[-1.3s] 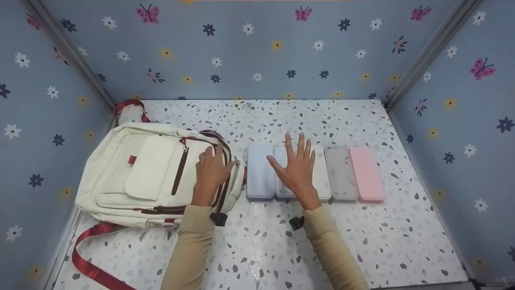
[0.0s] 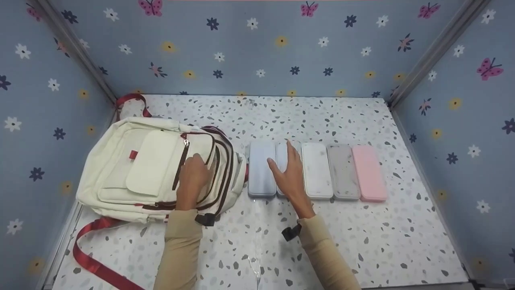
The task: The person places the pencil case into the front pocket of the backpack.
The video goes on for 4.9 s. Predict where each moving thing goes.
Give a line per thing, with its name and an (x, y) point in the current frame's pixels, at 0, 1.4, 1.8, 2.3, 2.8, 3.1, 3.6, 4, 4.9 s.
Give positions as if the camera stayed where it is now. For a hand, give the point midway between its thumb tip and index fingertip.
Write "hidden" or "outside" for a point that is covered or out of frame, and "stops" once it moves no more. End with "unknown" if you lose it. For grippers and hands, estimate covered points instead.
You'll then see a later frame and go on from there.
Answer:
light blue pencil case: (262, 168) (262, 168) (262, 168) (261, 167) (261, 166) (261, 166) (261, 166) (261, 163) (261, 158)
left hand: (199, 160) (153, 141) (152, 141) (150, 141) (150, 141) (151, 142) (151, 142) (155, 141) (159, 141)
right hand: (274, 146) (261, 167) (256, 171) (257, 172) (249, 176) (246, 178) (246, 178) (248, 173) (260, 164)

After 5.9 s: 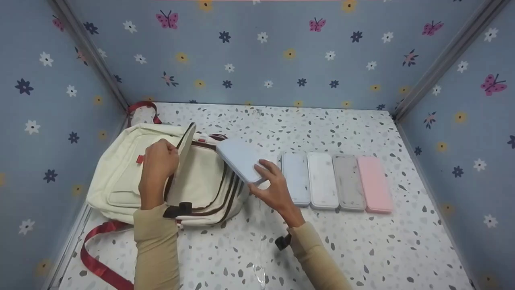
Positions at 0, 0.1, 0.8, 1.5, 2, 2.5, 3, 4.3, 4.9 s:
light blue pencil case: (241, 161) (237, 162) (211, 173) (207, 168) (203, 166) (198, 164) (197, 163) (194, 163) (191, 164)
right hand: (245, 170) (243, 171) (219, 181) (217, 169) (213, 168) (206, 164) (203, 162) (201, 164) (194, 165)

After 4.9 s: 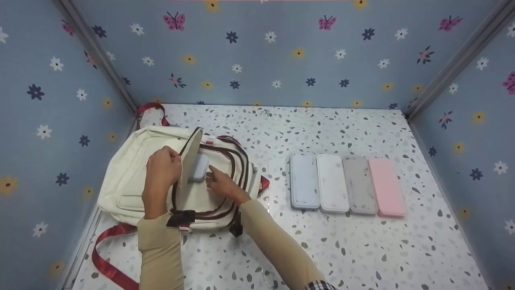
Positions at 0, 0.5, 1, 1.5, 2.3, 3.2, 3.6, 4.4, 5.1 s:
light blue pencil case: (304, 181) (304, 181) (304, 181) (304, 181) (304, 181) (303, 179) (302, 179) (301, 178) (291, 169)
right hand: (202, 168) (208, 164) (224, 164) (242, 166) (285, 176) (297, 186) (292, 189) (291, 189) (289, 180)

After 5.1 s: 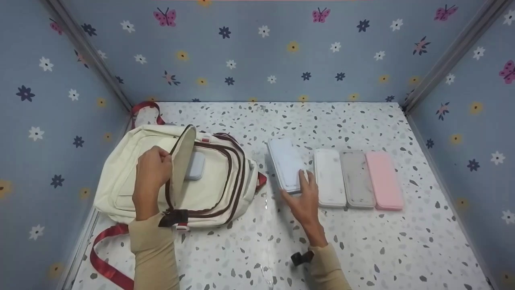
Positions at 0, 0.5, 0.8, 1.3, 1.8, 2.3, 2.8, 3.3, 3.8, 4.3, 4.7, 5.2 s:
light blue pencil case: (287, 165) (273, 160) (262, 160) (238, 173) (220, 192) (212, 199) (206, 197) (200, 194) (197, 191) (195, 190) stops
right hand: (285, 176) (275, 171) (267, 171) (248, 183) (233, 198) (225, 202) (214, 197) (207, 192) (202, 187) (197, 187) stops

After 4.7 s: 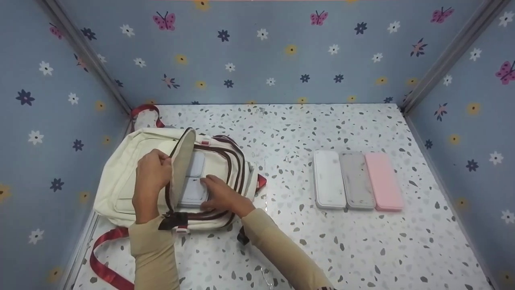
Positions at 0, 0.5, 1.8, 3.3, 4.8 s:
right hand: (196, 189) (197, 187) (192, 189) (271, 168) (320, 191)

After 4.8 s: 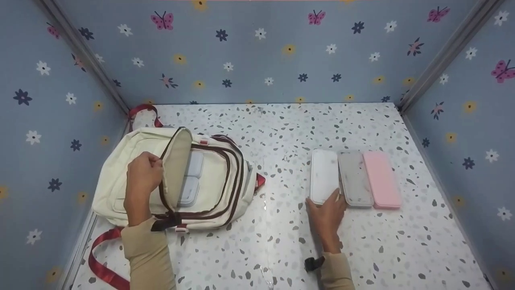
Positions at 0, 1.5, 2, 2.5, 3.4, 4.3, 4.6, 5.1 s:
white pencil case: (324, 176) (301, 161) (267, 161) (243, 165) (217, 168) (213, 164) (210, 163) (206, 163)
left hand: (153, 158) (158, 157) (160, 157) (165, 156) (171, 155) stops
right hand: (318, 190) (303, 175) (275, 173) (254, 174) (229, 170) (227, 162) (222, 161) (217, 160)

